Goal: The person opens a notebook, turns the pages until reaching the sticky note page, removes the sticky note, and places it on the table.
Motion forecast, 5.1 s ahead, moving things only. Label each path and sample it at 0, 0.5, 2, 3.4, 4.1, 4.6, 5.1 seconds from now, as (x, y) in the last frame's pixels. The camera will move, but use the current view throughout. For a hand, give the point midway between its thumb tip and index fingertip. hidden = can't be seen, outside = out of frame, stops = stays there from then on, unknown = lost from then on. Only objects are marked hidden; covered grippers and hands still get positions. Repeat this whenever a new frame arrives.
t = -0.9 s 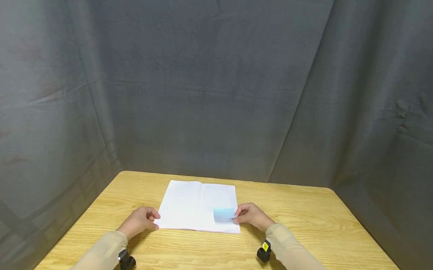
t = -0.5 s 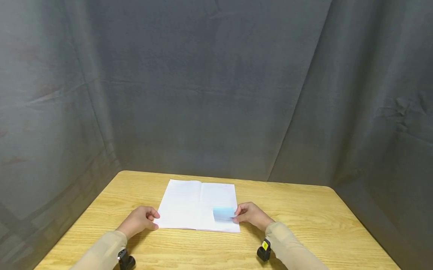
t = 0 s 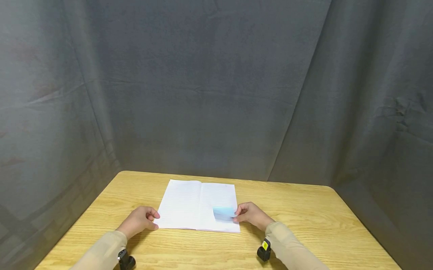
light blue sticky note: (224, 212) (224, 213) (249, 205) (249, 208) stops
right hand: (238, 222) (239, 222) (263, 215) (261, 215) (263, 215) (266, 215) (269, 214)

